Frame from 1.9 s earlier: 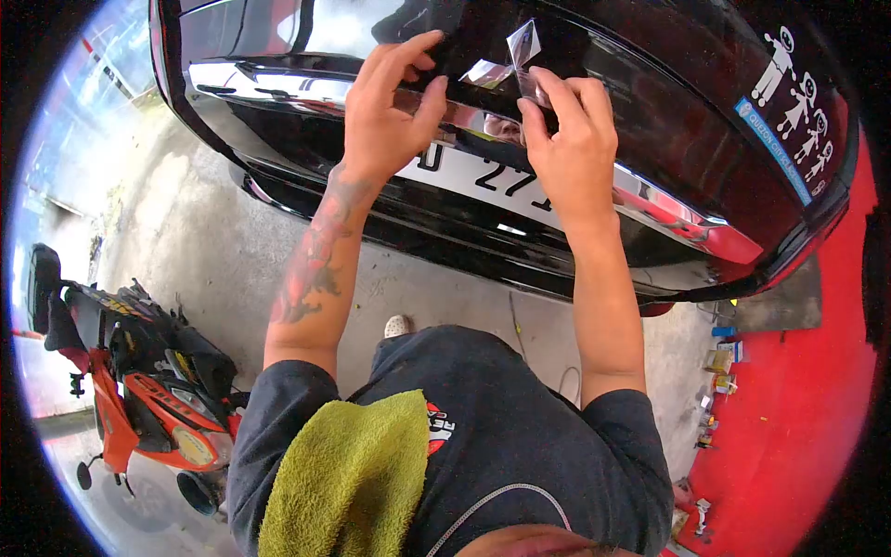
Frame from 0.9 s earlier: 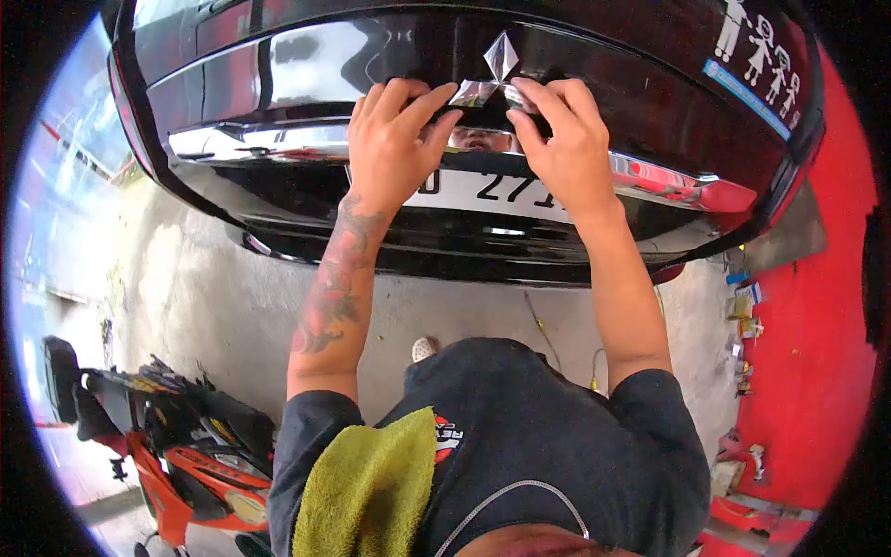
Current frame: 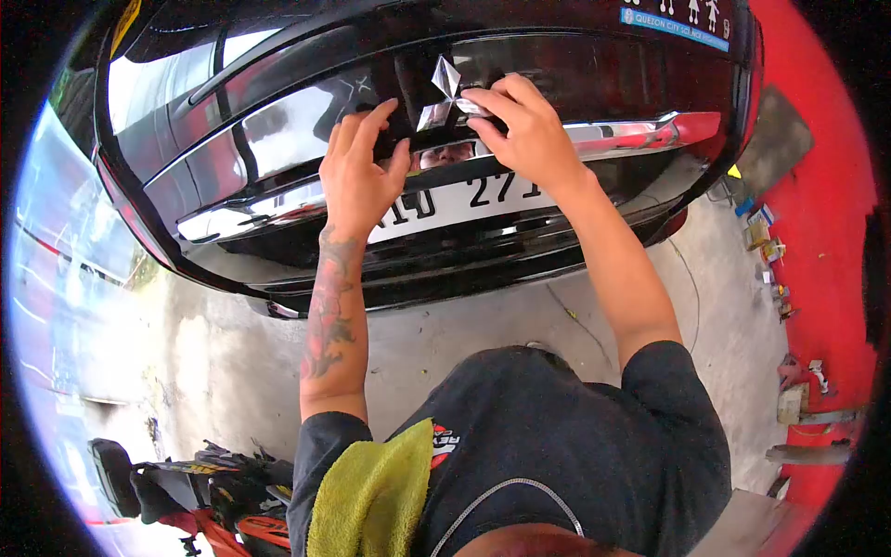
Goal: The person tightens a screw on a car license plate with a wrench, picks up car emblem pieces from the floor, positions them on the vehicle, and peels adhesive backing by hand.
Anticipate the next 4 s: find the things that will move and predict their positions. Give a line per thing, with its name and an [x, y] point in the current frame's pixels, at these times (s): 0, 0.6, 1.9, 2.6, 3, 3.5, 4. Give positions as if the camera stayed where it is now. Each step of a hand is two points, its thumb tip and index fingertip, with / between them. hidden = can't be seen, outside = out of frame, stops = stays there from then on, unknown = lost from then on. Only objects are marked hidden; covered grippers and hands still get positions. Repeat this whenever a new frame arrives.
left hand: [402, 140]/[396, 101] [430, 125]/[429, 107] [433, 129]/[435, 110] [432, 127]/[432, 105] stops
right hand: [476, 123]/[470, 98] [478, 120]/[470, 93] [531, 204]/[540, 170] [485, 120]/[483, 93] stops

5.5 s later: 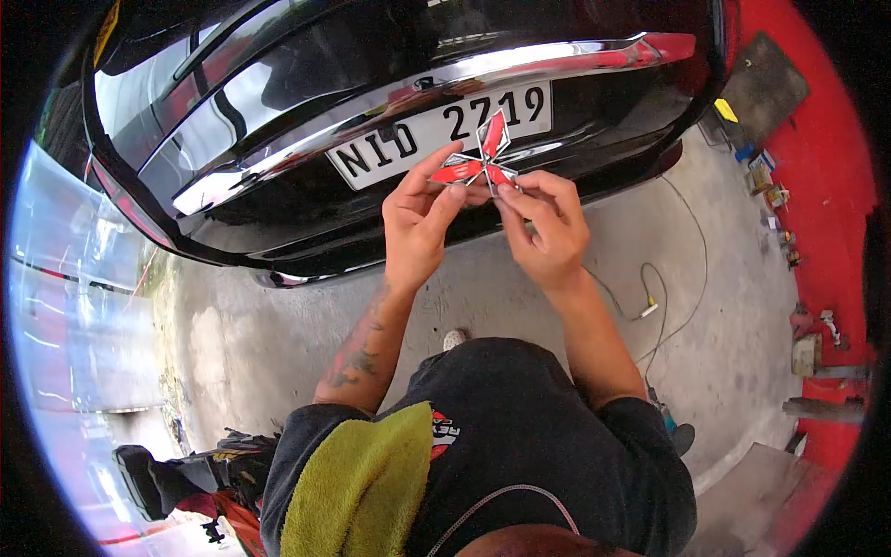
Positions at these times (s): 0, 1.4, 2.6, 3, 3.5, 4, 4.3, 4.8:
chrome three-diamond Mitsubishi emblem with red adhesive backing: [486, 162] [486, 240] [490, 247] [492, 246] stops
left hand: [462, 186]/[456, 143] [491, 255]/[489, 191] [497, 261]/[498, 199] [498, 262]/[502, 197] [498, 260]/[508, 196] [498, 259]/[509, 196] stops
right hand: [500, 202]/[504, 189] [499, 230]/[506, 223] [507, 239]/[515, 232] [509, 240]/[514, 232] stops

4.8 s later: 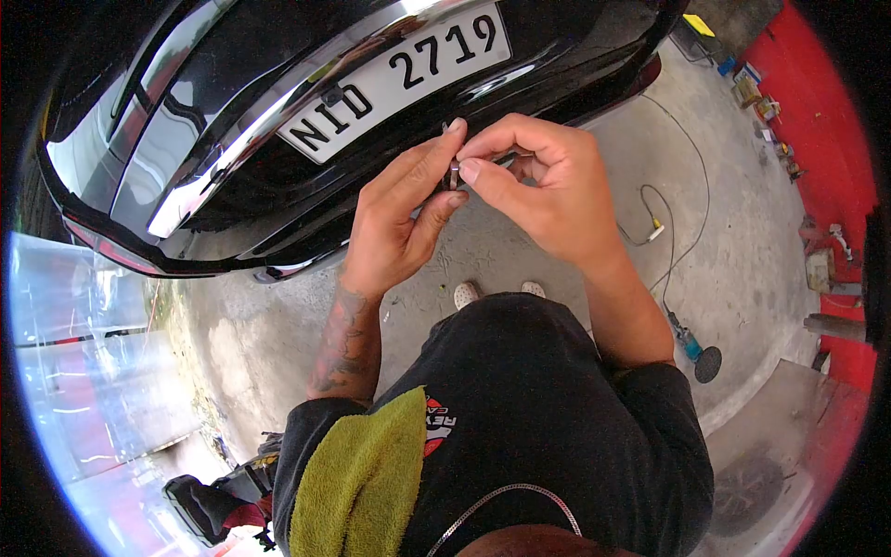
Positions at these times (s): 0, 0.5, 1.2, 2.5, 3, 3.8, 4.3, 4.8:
right hand: [470, 164]/[465, 156] [474, 168]/[466, 162] [470, 168]/[465, 160] [473, 171]/[465, 157] [478, 173]/[468, 159] [476, 173]/[471, 159] [475, 182]/[487, 168] [475, 186]/[490, 175]

